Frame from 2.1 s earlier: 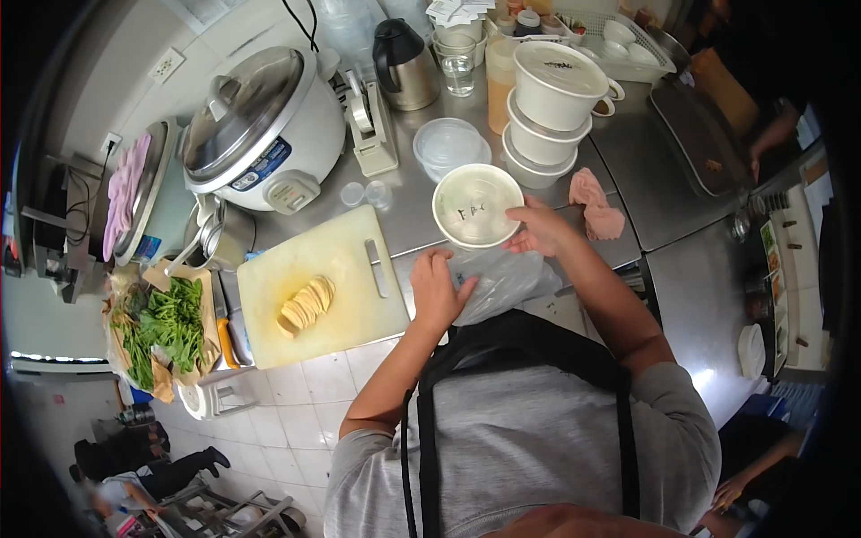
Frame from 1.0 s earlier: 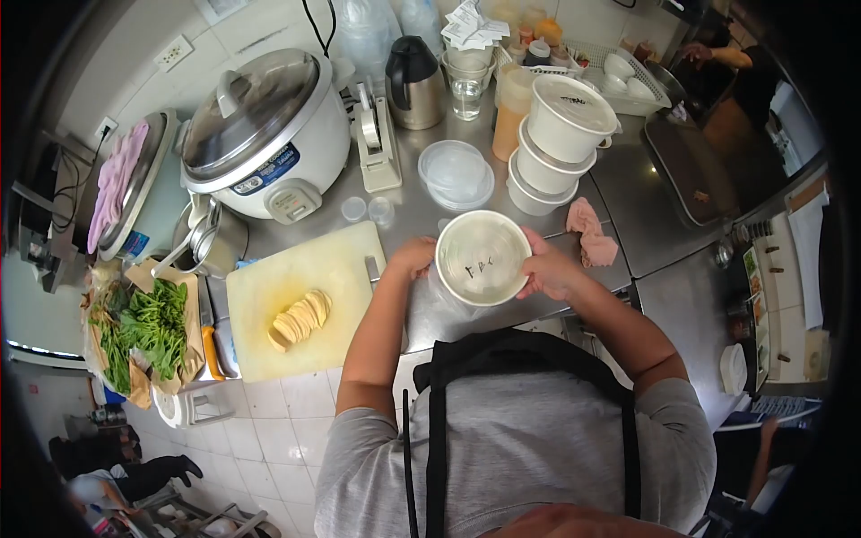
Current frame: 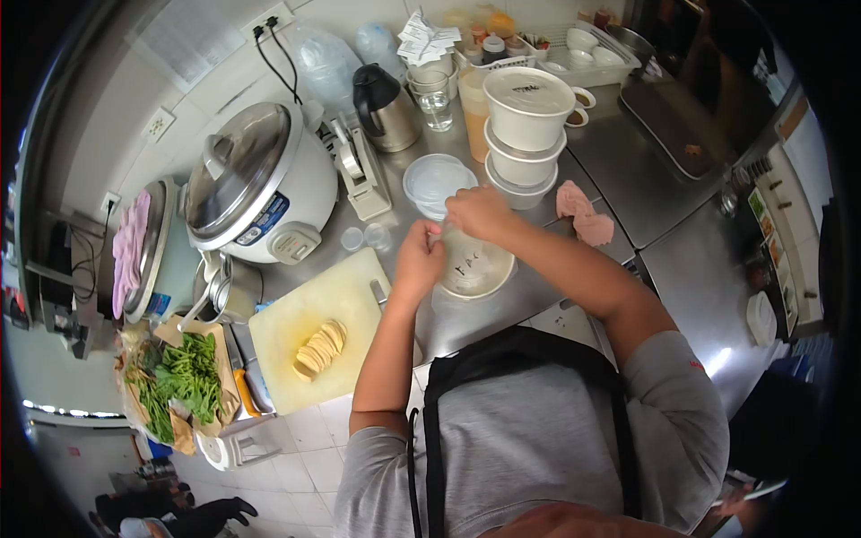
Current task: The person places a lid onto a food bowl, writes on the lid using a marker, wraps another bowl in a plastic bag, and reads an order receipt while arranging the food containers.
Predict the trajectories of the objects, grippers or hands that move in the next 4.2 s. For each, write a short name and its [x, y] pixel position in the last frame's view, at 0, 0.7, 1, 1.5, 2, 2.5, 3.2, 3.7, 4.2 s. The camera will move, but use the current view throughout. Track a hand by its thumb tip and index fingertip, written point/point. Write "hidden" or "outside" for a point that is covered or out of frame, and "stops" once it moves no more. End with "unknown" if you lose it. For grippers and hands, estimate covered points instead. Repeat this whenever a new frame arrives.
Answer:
clear plastic bag: [467, 258] [467, 265] [475, 266] [480, 256] [463, 240] [465, 240] [457, 245] [484, 246] [477, 247]
left hand: [438, 244]/[436, 233] [429, 265]/[417, 255] [423, 286]/[421, 297] [400, 236]/[390, 237] [454, 181]/[441, 173] [410, 248]/[409, 208] [475, 260]/[458, 230] [489, 241]/[482, 230] [483, 284]/[452, 227]
right hand: [459, 218]/[459, 207] [496, 216]/[502, 210] [518, 240]/[527, 248] [492, 181]/[496, 183] [451, 263]/[466, 236] [567, 230]/[544, 143] [445, 211]/[442, 202] [454, 275]/[457, 236] [451, 241]/[448, 234]

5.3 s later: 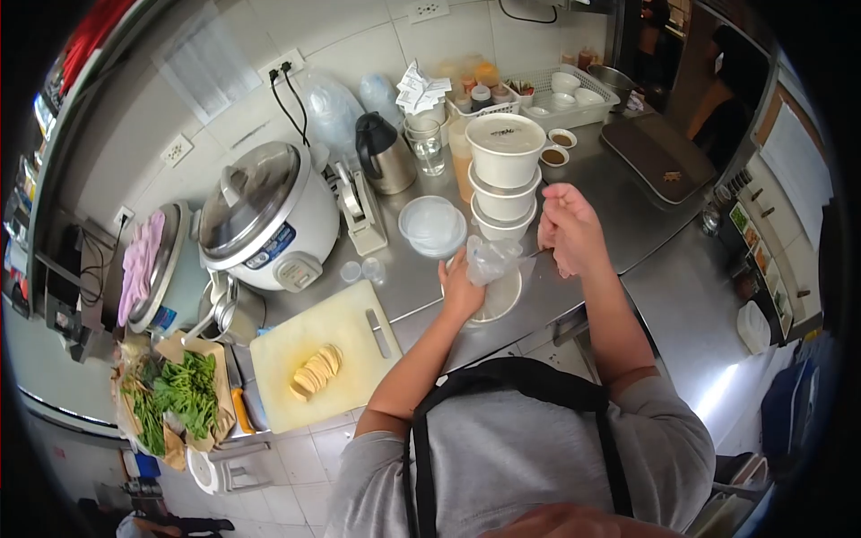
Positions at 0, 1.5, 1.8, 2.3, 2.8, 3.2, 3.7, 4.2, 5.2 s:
white paper bowl with lid marked with initials: [491, 291] [491, 291] [491, 291] [541, 297] [684, 223] [516, 214] [437, 290] stops
clear plastic bag: [492, 273] [495, 291] [500, 290] [540, 280] [677, 196] [507, 206] [434, 285] [442, 293] [443, 295]
left hand: [485, 275]/[484, 256] [493, 275]/[493, 264] [497, 285]/[499, 273] [532, 250]/[554, 234] [634, 103]/[635, 87] [464, 170]/[453, 168] [422, 271]/[419, 271] [438, 282]/[435, 278] [433, 274]/[428, 274]
right hand: [541, 214]/[537, 203] [484, 266]/[474, 255] [525, 276]/[543, 278] [612, 243]/[612, 231] [580, 77]/[552, 90] [440, 183]/[411, 180] [426, 284]/[429, 297] [438, 270]/[443, 279] [444, 278]/[442, 275]

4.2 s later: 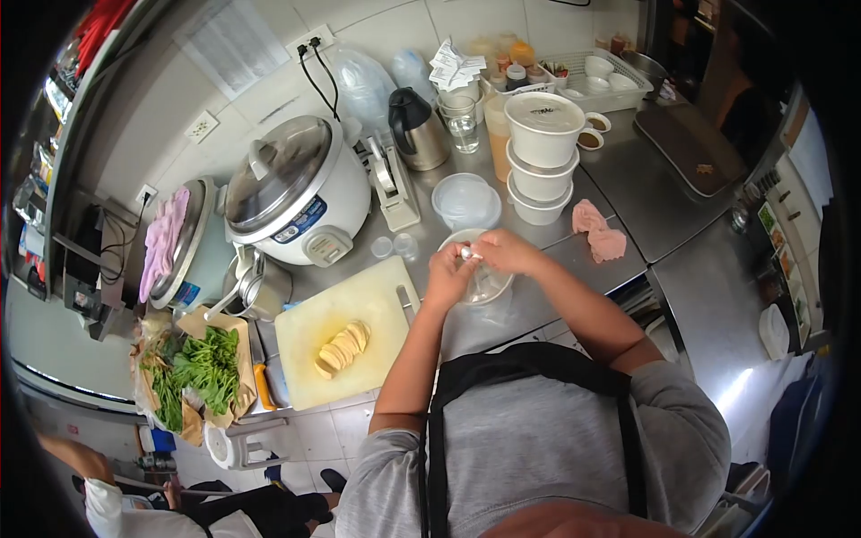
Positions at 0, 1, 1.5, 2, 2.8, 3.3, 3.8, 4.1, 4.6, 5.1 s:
white paper bowl with lid marked with initials: [478, 272] [478, 272] [478, 272] [478, 272] [503, 228] [497, 231] stops
clear plastic bag: [478, 272] [478, 274] [472, 275] [474, 277] [499, 234] stops
paper order receipt: hidden hidden hidden outside outside outside outside [617, 88] [553, 253] [550, 251]
left hand: [474, 260]/[471, 256] [469, 252]/[464, 251] [473, 252]/[471, 248] [473, 259]/[473, 257] [492, 222]/[485, 221] outside outside [604, 125]/[601, 110] [558, 284]/[551, 274] [555, 280]/[545, 260]
right hand: [475, 247]/[479, 257] [481, 256]/[479, 253] [480, 256]/[480, 250] [479, 251]/[484, 247] [525, 204]/[526, 206] [599, 238]/[596, 220] [600, 235]/[597, 218] [599, 237]/[595, 221] [574, 264]/[567, 257] [564, 264]/[558, 262]

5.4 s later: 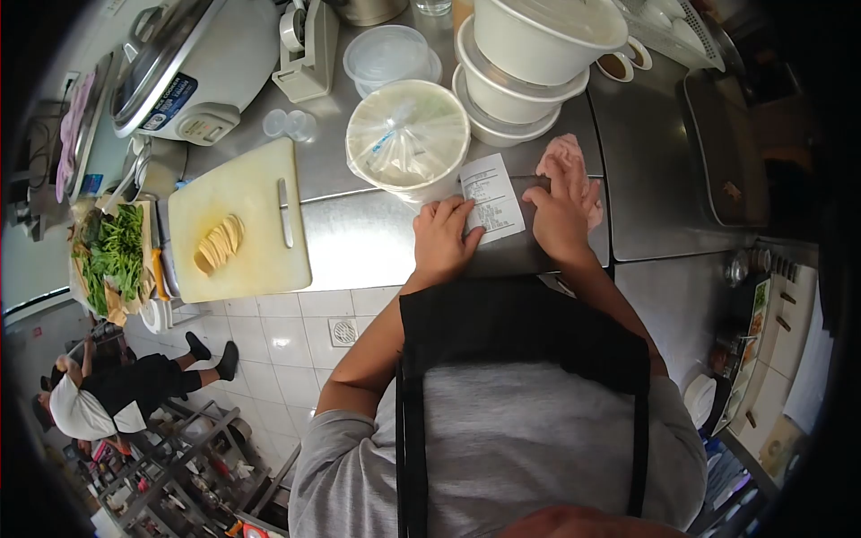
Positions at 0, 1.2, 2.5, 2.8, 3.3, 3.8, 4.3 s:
large white paper food bowl: [541, 32] [541, 32] [508, 3] [377, 118] [386, 131] stops
clear lid labeled eggplant: [552, 12] [552, 12] outside [375, 115] [383, 125] stops
right hand: [535, 206]/[528, 203] [520, 214]/[509, 209] [604, 19]/[608, 22] [451, 113]/[468, 109] [511, 193]/[506, 190] [522, 217]/[507, 215] [517, 223]/[504, 221]

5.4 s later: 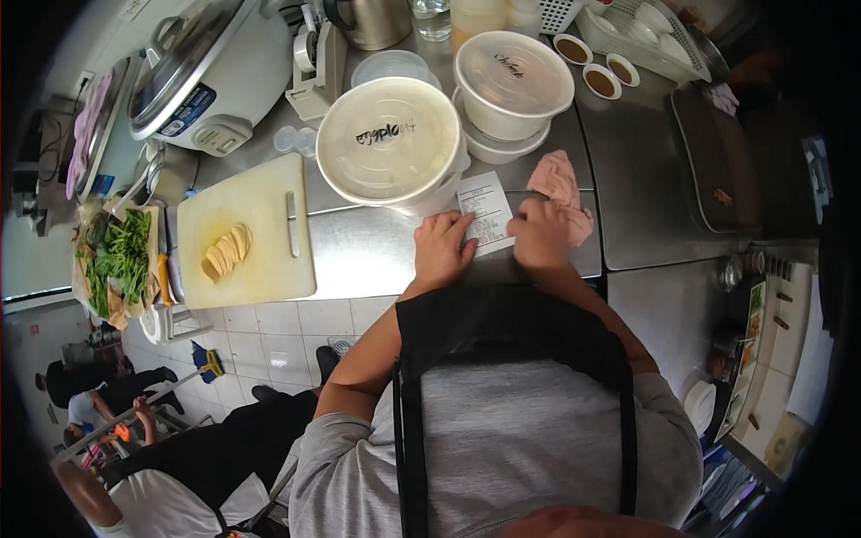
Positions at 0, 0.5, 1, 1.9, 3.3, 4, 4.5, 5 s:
paper order receipt: [486, 211] [488, 214] [489, 213] [488, 213] [487, 214] [487, 214] [490, 227] [489, 231]
large white paper food bowl: [390, 145] [390, 145] [390, 145] [390, 145] [390, 145] [390, 145] [393, 175] [403, 175]
clear lid labeled eggplant: [387, 140] [387, 140] [387, 140] [387, 140] [387, 140] [387, 140] [391, 174] [401, 174]
white lidded bowl labeled chicken: [513, 82] [513, 82] [512, 83] [512, 84] [555, 71] [515, 85] stops
right hand: [523, 231]/[516, 232] [557, 112]/[559, 114] [533, 187]/[525, 174] [574, 97]/[569, 91] [605, 111]/[601, 81] [525, 118]/[526, 113] [442, 166]/[464, 162] [457, 165]/[476, 164]

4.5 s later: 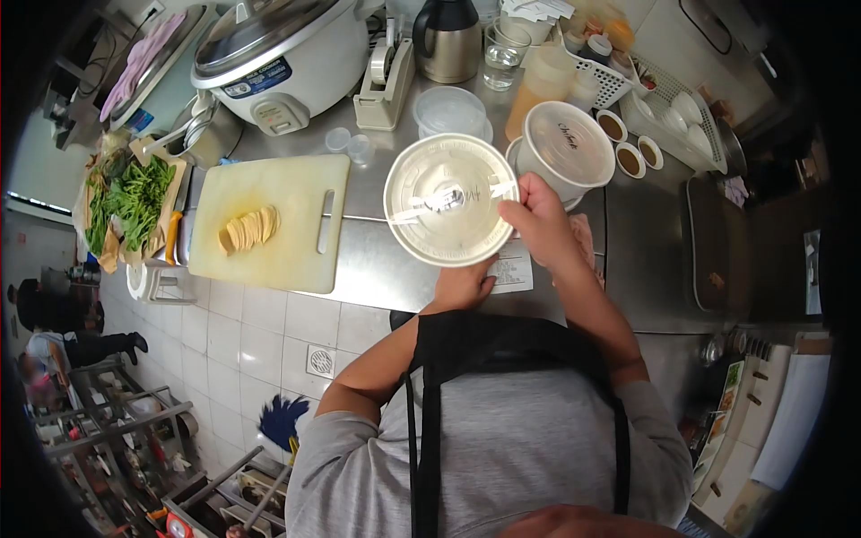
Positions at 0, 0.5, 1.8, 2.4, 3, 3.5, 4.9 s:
paper order receipt: [513, 269] [512, 272] [304, 223] [377, 195] [390, 213] [382, 210] [367, 166]
large white paper food bowl: [452, 200] [460, 203] [377, 257] [372, 253] [363, 259] [367, 257] [376, 217]
clear lid labeled eggplant: [452, 199] [460, 202] [375, 256] [370, 252] [353, 256] [367, 257] [518, 339]
left hand: [492, 280]/[495, 255] [488, 275]/[497, 258] [280, 223]/[278, 215] [382, 199]/[373, 189] [389, 223]/[378, 208] [384, 219]/[373, 205] [368, 169]/[358, 165]
right hand: [499, 204]/[517, 205] [511, 206]/[526, 209] [410, 252]/[424, 252] [400, 243]/[404, 224] [388, 248]/[391, 243] [411, 253]/[405, 236] [541, 351]/[543, 341]

